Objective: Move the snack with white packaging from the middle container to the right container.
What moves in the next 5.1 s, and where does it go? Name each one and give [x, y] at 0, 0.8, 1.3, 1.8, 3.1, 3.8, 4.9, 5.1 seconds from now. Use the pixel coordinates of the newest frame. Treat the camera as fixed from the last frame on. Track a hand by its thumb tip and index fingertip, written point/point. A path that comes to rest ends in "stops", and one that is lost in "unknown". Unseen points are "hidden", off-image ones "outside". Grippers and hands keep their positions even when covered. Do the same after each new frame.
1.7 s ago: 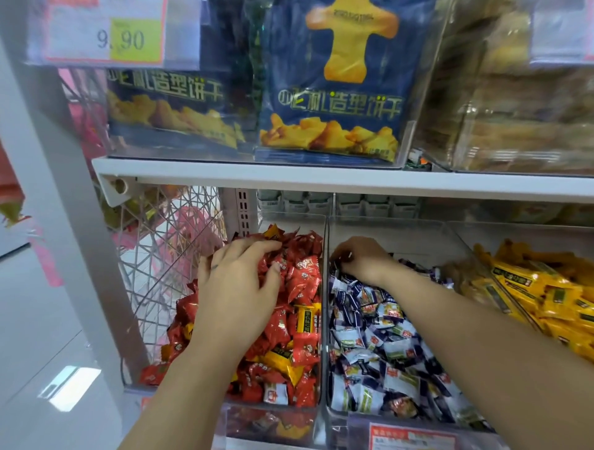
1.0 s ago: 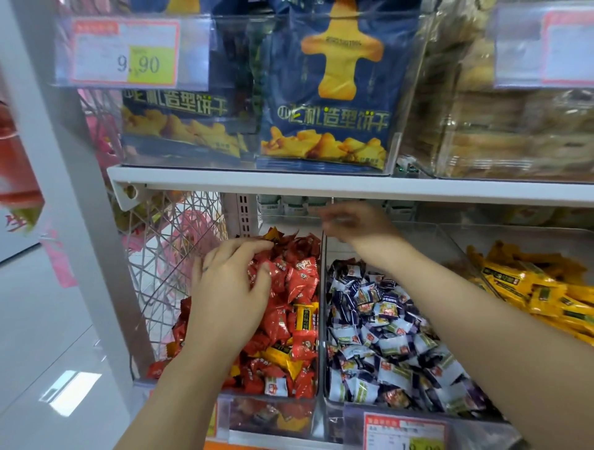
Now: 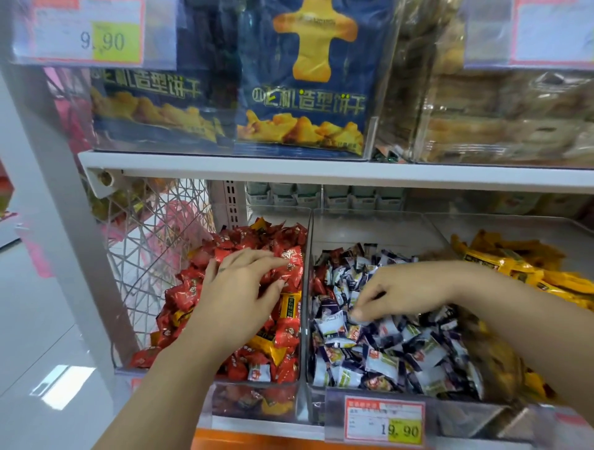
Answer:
left hand: [281, 272]/[290, 251] [282, 273]/[291, 251] [278, 274]/[288, 252] [284, 270]/[293, 248] [260, 259]/[267, 238] [264, 264]/[271, 243] [266, 268]/[273, 248] [266, 268]/[273, 249]
right hand: [344, 313]/[356, 324] [363, 300]/[359, 293] [363, 290]/[356, 287] [349, 296]/[340, 294] [331, 250]/[329, 246] [339, 250]/[332, 233] [323, 283]/[315, 273] [338, 282]/[336, 277]

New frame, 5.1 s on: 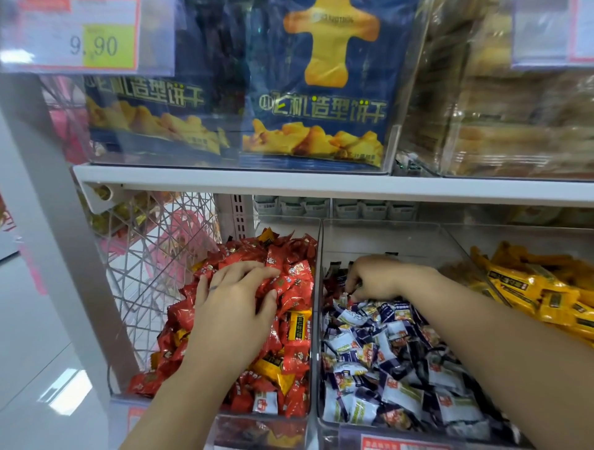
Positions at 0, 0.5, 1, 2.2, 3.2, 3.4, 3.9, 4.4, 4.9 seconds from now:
red wrapped candy: hidden hidden [347, 287] [339, 238] hidden hidden hidden hidden hidden
left hand: [273, 284]/[281, 263] [273, 285]/[279, 264] [273, 285]/[281, 263] [270, 281]/[277, 251] [277, 283]/[280, 256] [277, 283]/[281, 257] [277, 285]/[280, 256] [285, 283]/[272, 231] [285, 285]/[283, 251]
right hand: [350, 297]/[347, 291] [383, 289]/[394, 297] [350, 312]/[331, 281] [337, 241]/[335, 231] [332, 297]/[329, 280] [328, 300]/[328, 290] [330, 299]/[323, 286] [294, 229]/[292, 216] [342, 282]/[336, 292]

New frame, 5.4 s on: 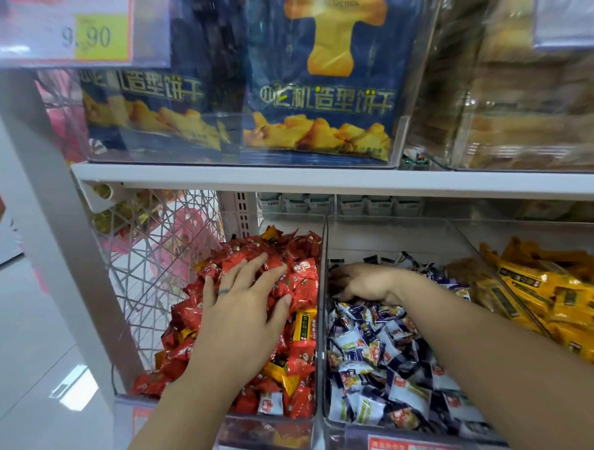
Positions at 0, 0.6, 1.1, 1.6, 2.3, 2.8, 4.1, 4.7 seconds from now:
red wrapped candy: hidden hidden hidden hidden hidden hidden [336, 324] [304, 242]
left hand: [289, 285]/[287, 250] [288, 286]/[287, 252] [287, 284]/[286, 249] [289, 285]/[279, 238] [293, 286]/[287, 245] [292, 288]/[288, 245] [292, 289]/[288, 247] [290, 279]/[285, 233]
right hand: [340, 300]/[326, 283] [329, 299]/[316, 278] [340, 278]/[327, 256] [311, 231]/[301, 217] [353, 290]/[330, 281] [373, 269]/[354, 265] [338, 322]/[327, 316] [324, 228]/[320, 225]

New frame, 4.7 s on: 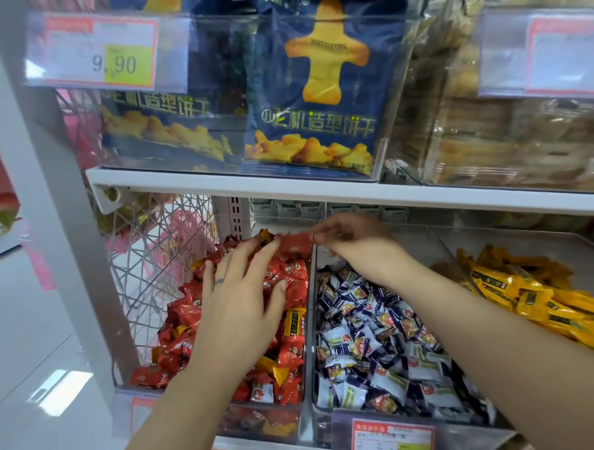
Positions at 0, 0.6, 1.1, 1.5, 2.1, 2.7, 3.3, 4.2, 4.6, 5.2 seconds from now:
red wrapped candy: hidden hidden hidden hidden hidden [333, 325] [333, 325] [334, 322] [340, 297] hidden
left hand: [282, 278]/[278, 236] [284, 292]/[287, 261] [284, 291]/[287, 260] [284, 293]/[287, 261] [284, 293]/[285, 261] [285, 292]/[286, 260] [285, 292]/[286, 259] [286, 292]/[287, 260] [285, 292]/[286, 258] [285, 291]/[289, 251]
right hand: [314, 232]/[311, 229] [327, 311]/[321, 319] [334, 292]/[326, 317] [335, 317]/[330, 324] [330, 313]/[327, 338] [333, 283]/[329, 283] [350, 317]/[330, 296] [329, 334]/[326, 321] [331, 298]/[333, 291] [319, 264]/[312, 247]

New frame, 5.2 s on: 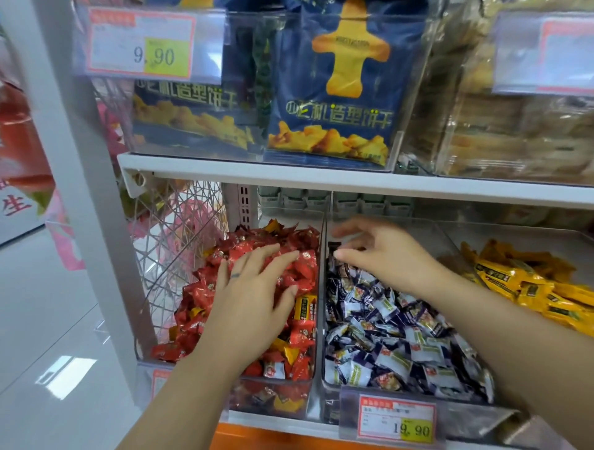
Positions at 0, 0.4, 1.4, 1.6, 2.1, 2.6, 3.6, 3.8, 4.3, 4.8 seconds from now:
red wrapped candy: hidden hidden hidden [340, 323] [340, 323] [336, 308] [326, 270] [287, 266] hidden hidden
left hand: [297, 278]/[301, 240] [303, 288]/[309, 256] [302, 290]/[307, 257] [302, 290]/[307, 256] [302, 289]/[307, 255] [302, 284]/[310, 253] [333, 281]/[340, 251] [286, 271]/[291, 254] [277, 289]/[285, 267] [281, 291]/[289, 270]
right hand: [329, 253]/[323, 236] [352, 335]/[321, 315] [372, 381]/[340, 342] [371, 367]/[335, 314] [351, 323]/[332, 305] [350, 313]/[348, 318] [327, 271]/[331, 265] [343, 313]/[335, 309] [369, 314]/[339, 291] [368, 322]/[336, 319]

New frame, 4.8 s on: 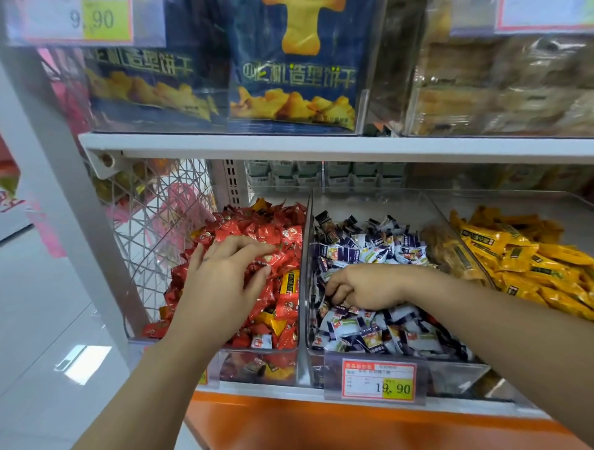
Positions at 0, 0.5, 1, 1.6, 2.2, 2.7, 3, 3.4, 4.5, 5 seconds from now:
white and red wrapped snack: hidden [336, 320] [349, 281] [355, 264] [339, 233] [378, 285] hidden hidden hidden hidden
left hand: [266, 266]/[273, 245] [268, 266]/[275, 245] [274, 267]/[281, 243] [297, 264]/[313, 242] [356, 238]/[358, 224] [393, 291]/[403, 267] [448, 325]/[443, 295] [422, 295]/[432, 261] [297, 265]/[311, 252] [297, 264]/[312, 253]
right hand: [356, 292]/[325, 291] [331, 328]/[326, 304] [347, 290]/[357, 275] [351, 279]/[370, 268] [364, 257]/[376, 252] [451, 288]/[444, 280] [474, 318]/[453, 294] [471, 307]/[448, 282] [340, 305]/[316, 287] [338, 322]/[312, 330]

